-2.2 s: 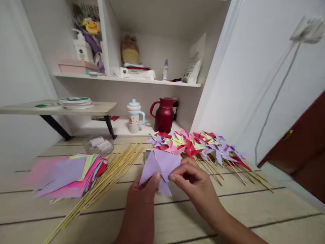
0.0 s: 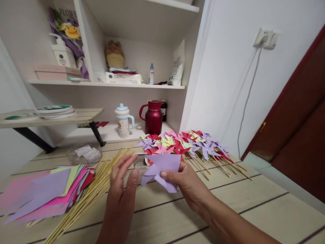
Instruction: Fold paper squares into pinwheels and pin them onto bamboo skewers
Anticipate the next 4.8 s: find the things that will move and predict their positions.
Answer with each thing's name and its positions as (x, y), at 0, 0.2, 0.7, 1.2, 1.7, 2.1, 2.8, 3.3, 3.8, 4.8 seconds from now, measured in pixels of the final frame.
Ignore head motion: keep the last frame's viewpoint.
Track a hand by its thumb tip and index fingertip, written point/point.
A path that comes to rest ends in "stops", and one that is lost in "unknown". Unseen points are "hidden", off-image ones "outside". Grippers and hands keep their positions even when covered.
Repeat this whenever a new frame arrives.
purple paper pinwheel: (162, 171) (163, 171) (162, 175) (165, 163) (160, 172) (158, 176) (145, 174) (142, 172) (146, 171) (149, 173)
left hand: (136, 168)/(138, 156) (151, 173)/(156, 177) (152, 176)/(153, 191) (146, 169)/(146, 166) (157, 178)/(158, 175) (157, 180)/(158, 176) (140, 171)/(145, 174) (139, 171)/(142, 171) (145, 174)/(146, 181) (150, 174)/(150, 180)
right hand: (161, 173)/(159, 165) (162, 176)/(159, 167) (158, 184)/(157, 173) (166, 165)/(164, 157) (158, 178)/(156, 169) (156, 182)/(154, 173) (165, 164)/(162, 155) (156, 186)/(147, 181) (153, 184)/(155, 189) (154, 179)/(161, 189)

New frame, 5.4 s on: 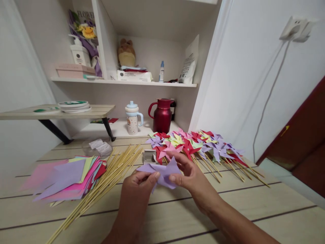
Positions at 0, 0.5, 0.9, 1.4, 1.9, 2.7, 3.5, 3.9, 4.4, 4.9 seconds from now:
purple paper pinwheel: (162, 174) (164, 175) (167, 171) (174, 162) (166, 171) (166, 176) (166, 176) (169, 173) (165, 174) (147, 163)
left hand: (160, 172)/(160, 175) (161, 175)/(163, 176) (149, 163)/(152, 163) (167, 172)/(160, 166) (164, 172)/(162, 167) (165, 174)/(164, 175) (165, 175)/(164, 177) (168, 174)/(170, 170) (163, 172)/(164, 168) (144, 163)/(139, 154)
right hand: (169, 175)/(168, 154) (164, 182)/(163, 178) (168, 174)/(165, 168) (176, 163)/(173, 159) (168, 172)/(164, 165) (171, 166)/(174, 175) (168, 171)/(172, 177) (170, 168)/(175, 175) (168, 169)/(171, 176) (171, 171)/(173, 152)

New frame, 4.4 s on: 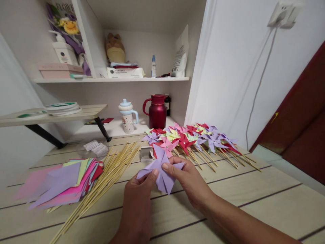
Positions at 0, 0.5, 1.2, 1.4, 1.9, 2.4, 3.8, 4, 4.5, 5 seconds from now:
purple paper pinwheel: (161, 169) (142, 161) (147, 164) (150, 164) (153, 166) (154, 167) (157, 169) stops
left hand: (158, 168)/(160, 164) (139, 161)/(134, 152) (147, 162)/(152, 161) (149, 164)/(154, 162) (154, 168)/(154, 164) (157, 169)/(155, 167) (158, 168)/(160, 167) (159, 170)/(159, 171) (160, 171)/(160, 174) (158, 171)/(159, 175)
right hand: (163, 164)/(166, 171) (166, 166)/(168, 147) (162, 173)/(159, 173) (162, 171)/(160, 174) (160, 172)/(163, 178) (160, 172)/(163, 178) (167, 163)/(163, 151) (162, 169)/(163, 169) (162, 167)/(173, 173) (162, 168)/(172, 174)

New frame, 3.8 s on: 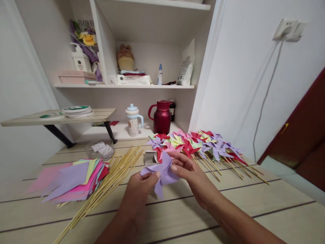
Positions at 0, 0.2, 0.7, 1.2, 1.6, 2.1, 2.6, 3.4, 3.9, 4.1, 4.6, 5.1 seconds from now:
purple paper pinwheel: (162, 173) (162, 174) (162, 175) (162, 175) (161, 174) (163, 175) (168, 168) (166, 174) (166, 174) (166, 174) (166, 174) (168, 177)
left hand: (163, 172)/(165, 171) (164, 173)/(164, 175) (164, 175)/(164, 178) (163, 175)/(163, 179) (163, 176)/(162, 175) (166, 176)/(166, 178) (164, 169)/(165, 165) (169, 177)/(168, 180) (169, 177)/(167, 179) (169, 177)/(167, 180) (168, 177)/(166, 182) (160, 178)/(155, 158)
right hand: (172, 167)/(168, 155) (167, 173)/(168, 173) (167, 171)/(177, 177) (167, 172)/(176, 179) (164, 179)/(161, 178) (164, 182)/(165, 182) (170, 174)/(168, 171) (167, 181)/(165, 180) stops

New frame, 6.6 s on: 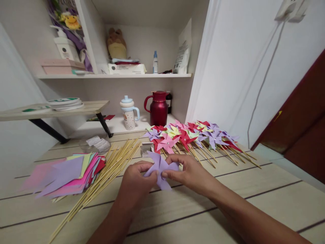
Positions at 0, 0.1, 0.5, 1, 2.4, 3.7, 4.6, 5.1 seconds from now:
purple paper pinwheel: (160, 169) (157, 166) (153, 159) (157, 161) (162, 163) (144, 156) (128, 153) (131, 155)
left hand: (158, 171)/(162, 172) (156, 167)/(159, 166) (152, 161)/(153, 159) (156, 164)/(158, 164) (163, 169)/(161, 163) (142, 158)/(142, 160) (129, 153)/(128, 154) (133, 156)/(133, 156)
right hand: (163, 175)/(166, 173) (163, 171)/(163, 163) (161, 167)/(160, 149) (161, 169)/(158, 161) (165, 166)/(163, 164) (174, 144)/(172, 138) (163, 164)/(157, 158) (162, 167)/(157, 161)

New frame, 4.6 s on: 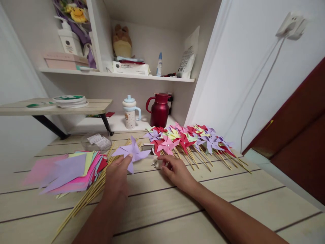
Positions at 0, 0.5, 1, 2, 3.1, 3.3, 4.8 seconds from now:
purple paper pinwheel: (132, 153) (134, 156) (135, 156) (136, 156) (139, 157) (141, 158) (142, 158)
left hand: (133, 154)/(132, 154) (136, 157)/(136, 156) (137, 157)/(137, 157) (138, 158)/(139, 158) (142, 159)/(141, 159) (144, 160)/(142, 161) (144, 160)/(143, 161)
right hand: (164, 166)/(158, 160) (162, 168)/(157, 162) (160, 169)/(155, 167) (157, 171)/(156, 173) (162, 180)/(160, 182) (161, 179)/(160, 181) (161, 171)/(161, 170)

